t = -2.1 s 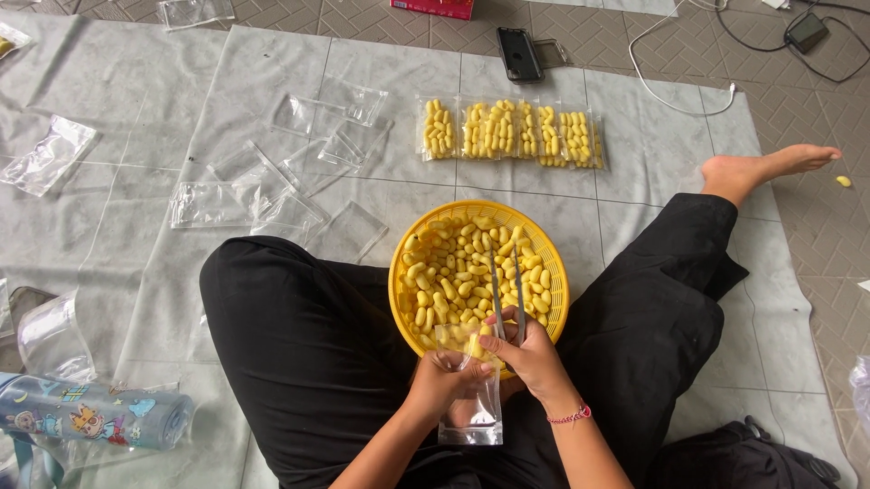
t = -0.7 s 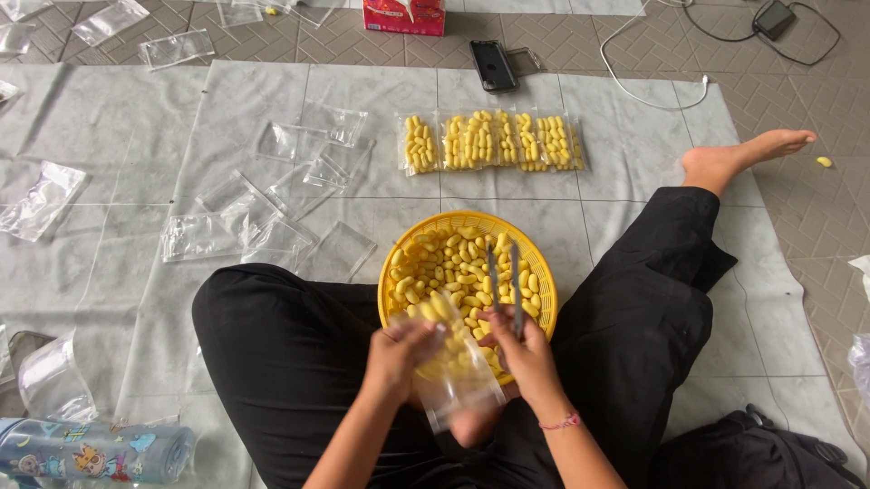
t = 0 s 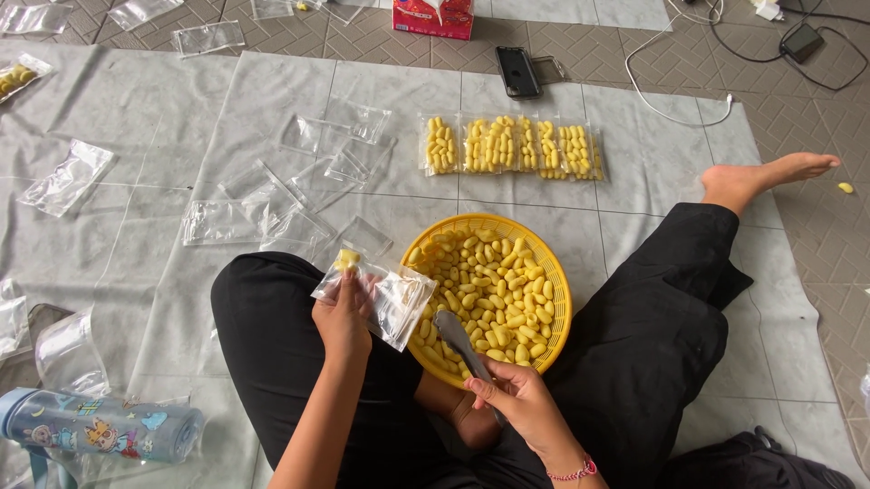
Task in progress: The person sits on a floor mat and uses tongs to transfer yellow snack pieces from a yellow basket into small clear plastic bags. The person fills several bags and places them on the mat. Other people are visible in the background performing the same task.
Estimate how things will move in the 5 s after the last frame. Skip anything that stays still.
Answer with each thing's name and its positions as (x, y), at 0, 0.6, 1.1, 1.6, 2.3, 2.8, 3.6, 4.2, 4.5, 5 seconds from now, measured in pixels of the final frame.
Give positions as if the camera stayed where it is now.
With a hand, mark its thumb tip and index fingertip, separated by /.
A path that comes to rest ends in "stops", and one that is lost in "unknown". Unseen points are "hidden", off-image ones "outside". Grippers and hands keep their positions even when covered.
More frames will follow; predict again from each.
gray metal tongs: (469, 359) (459, 364) (461, 363) (478, 354) (487, 355) (473, 364) (459, 370) (459, 374) (460, 371) (458, 366)
small clear plastic bag: (377, 295) (378, 296) (378, 297) (372, 295) (372, 295) (373, 295) (380, 294) (384, 295) (390, 297) (403, 308)
left hand: (349, 271)/(355, 268) (351, 272)/(358, 270) (351, 272)/(358, 271) (345, 270)/(352, 270) (346, 269)/(353, 270) (345, 268)/(353, 270) (353, 269)/(359, 268) (358, 269)/(363, 268) (367, 275)/(372, 275) (382, 284)/(387, 285)
right hand: (468, 384)/(460, 373) (460, 388)/(452, 374) (462, 388)/(454, 370) (494, 358)/(464, 353) (491, 362)/(472, 355) (481, 370)/(455, 360) (467, 381)/(447, 382) (466, 381)/(446, 382) (466, 377)/(448, 378) (465, 369)/(452, 378)

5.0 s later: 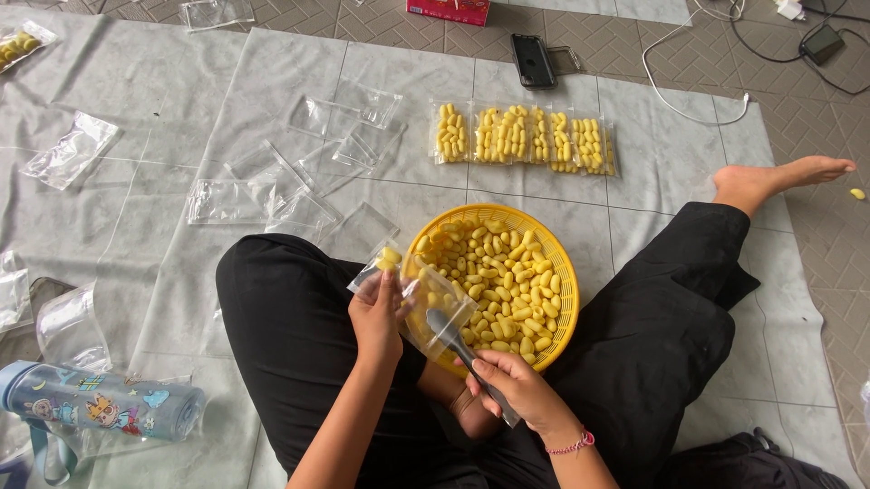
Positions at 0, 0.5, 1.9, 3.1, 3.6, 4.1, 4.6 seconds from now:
gray metal tongs: (466, 359) (454, 351) (494, 351) (475, 352) stops
small clear plastic bag: (412, 297) (423, 311) (401, 285) (440, 319) (439, 320) (442, 320) (447, 323)
left hand: (392, 273)/(396, 274) (403, 284)/(411, 282) (379, 265)/(385, 269) (418, 297)/(423, 299) (418, 300)/(421, 300) (418, 301)/(427, 295) (428, 309)/(430, 308)
right hand: (473, 362)/(460, 370) (456, 372)/(468, 356) (497, 377)/(503, 353) (479, 371)/(489, 354) (478, 378)/(491, 353) (471, 373)/(484, 345) (483, 373)/(491, 341)

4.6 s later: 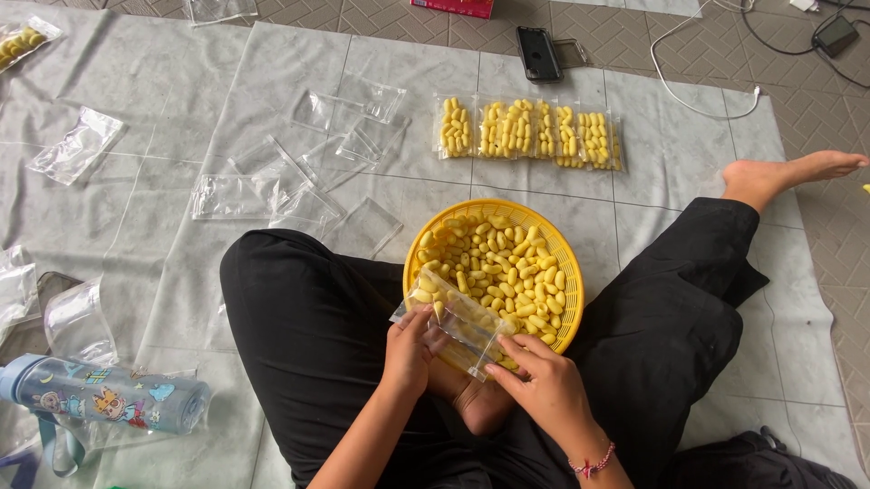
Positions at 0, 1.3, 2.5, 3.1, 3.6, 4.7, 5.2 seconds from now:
gray metal tongs: (481, 349) (496, 353) (499, 355) (498, 355) (495, 348) (529, 361) (542, 314)
small clear plastic bag: (453, 321) (459, 324) (461, 324) (461, 323) (461, 324) (410, 289) (399, 285)
left hand: (433, 306)/(436, 306) (451, 316)/(451, 306) (447, 313)/(455, 304) (439, 314)/(454, 310) (440, 314)/(454, 314) (384, 277)/(403, 276) (373, 269)/(387, 266)
right hand: (489, 372)/(498, 339) (509, 377)/(508, 335) (507, 379)/(510, 348) (507, 386)/(513, 353) (507, 380)/(514, 344) (537, 384)/(545, 348) (549, 333)/(546, 305)

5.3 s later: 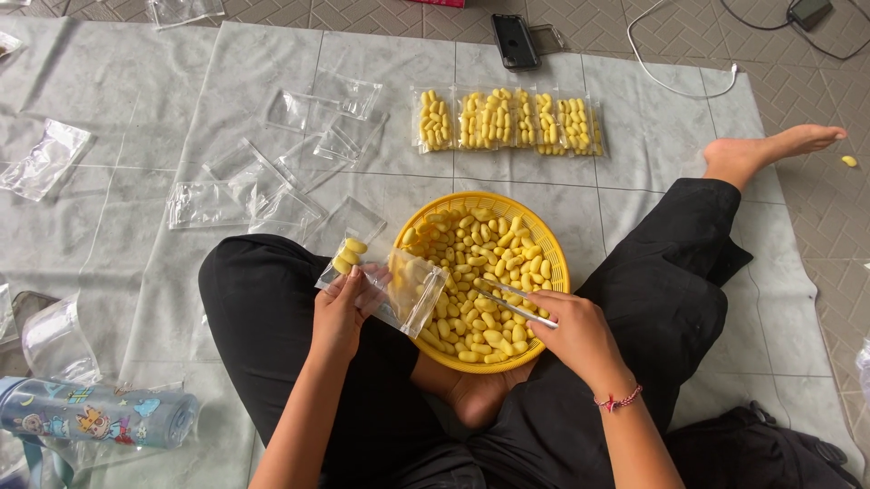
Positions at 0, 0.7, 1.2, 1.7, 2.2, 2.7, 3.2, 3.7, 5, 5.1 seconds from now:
gray metal tongs: (521, 303) (518, 329) (493, 338) (471, 333) (464, 337) (460, 333) (461, 327) stops
small clear plastic bag: (383, 284) (371, 279) (365, 281) (365, 283) (363, 283) (366, 282) (398, 286) (418, 290) (433, 298) (430, 300)
yellow snack piece: hidden hidden (424, 304) (408, 297) (411, 303) (404, 297) (392, 297) (398, 287) (430, 294) (425, 296)
left hand: (355, 270)/(370, 268) (349, 262)/(353, 281) (341, 261)/(352, 283) (341, 262)/(353, 286) (337, 261)/(352, 289) (344, 260)/(356, 286) (375, 268)/(391, 281) (402, 286)/(422, 284) (386, 276)/(421, 277) (386, 276)/(415, 271)
right hand: (532, 323)/(525, 297) (528, 359)/(533, 326) (502, 371)/(506, 336) (482, 365)/(487, 330) (486, 365)/(480, 337) (475, 363)/(478, 331) (476, 353)/(476, 322) (473, 349)/(473, 317) (486, 350)/(493, 328) (483, 350)/(489, 327)

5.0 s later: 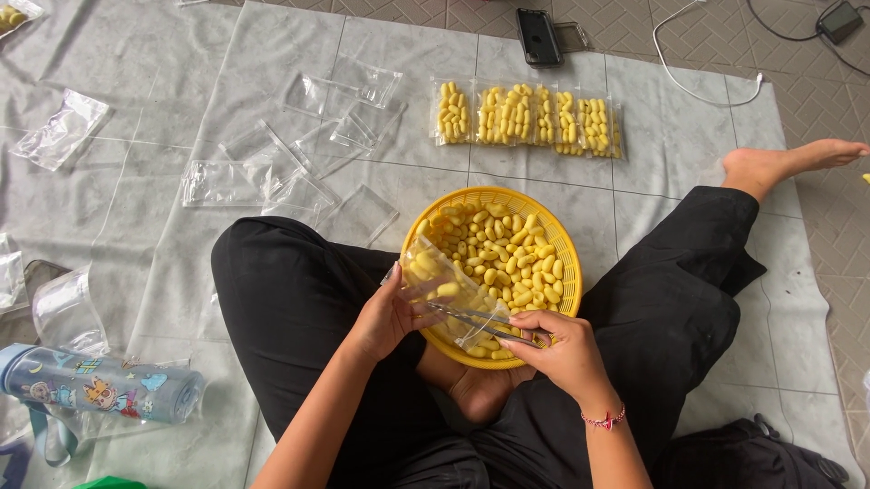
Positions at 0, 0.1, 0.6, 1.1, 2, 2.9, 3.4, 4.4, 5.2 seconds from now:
gray metal tongs: (487, 325) (482, 324) (490, 315) (471, 309) (475, 323) (484, 327) (482, 318) (477, 321) (456, 308)
small clear plastic bag: (450, 293) (447, 295) (433, 286) (438, 290) (448, 297) (450, 298) (446, 295) (445, 293) (427, 282)
yellow snack piece: (447, 289) (442, 291) (431, 269) (410, 275) (418, 288) hidden hidden hidden hidden
left hand: (405, 268)/(438, 271) (405, 269)/(432, 265) (415, 277)/(423, 267) (419, 283)/(429, 274) (403, 269)/(427, 269) (416, 281)/(433, 268) (425, 291)/(433, 267) (427, 285)/(429, 260) (399, 270)/(414, 265)
right hand: (502, 348)/(510, 326) (499, 348)/(506, 325) (501, 348)/(515, 326) (482, 338)/(493, 320) (490, 353)/(503, 330) (505, 359)/(511, 333) (498, 349)/(510, 325) (491, 347)/(495, 323) (473, 338)/(481, 318)

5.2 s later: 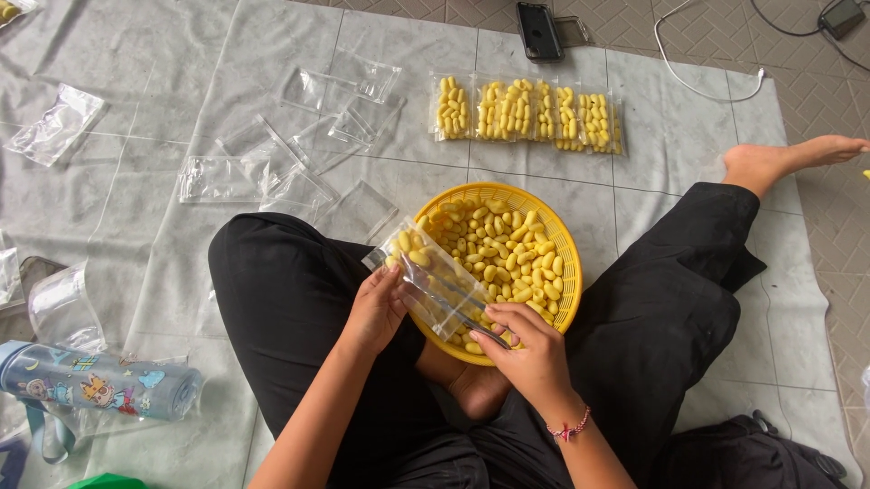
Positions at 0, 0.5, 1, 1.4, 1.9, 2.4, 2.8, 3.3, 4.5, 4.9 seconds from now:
gray metal tongs: (457, 306) (452, 310) (454, 306) (459, 303) (462, 305) (465, 303) (477, 308) (486, 316) (471, 305) (474, 311)
left hand: (399, 266)/(414, 261) (398, 262)/(413, 265) (406, 267)/(419, 261) (401, 266)/(416, 257) (396, 262)/(417, 263) (404, 266)/(422, 264) (390, 259)/(406, 253) (398, 262)/(412, 267) (396, 261)/(401, 275) (401, 260)/(413, 259)
right hand: (474, 335)/(482, 315) (458, 337)/(483, 326) (460, 332)/(476, 307) (466, 330)/(483, 302) (468, 337)/(489, 319) (471, 334)/(494, 322) (481, 339)/(501, 332) (491, 346)/(515, 335) (488, 331)/(519, 318) (486, 339)/(518, 321)

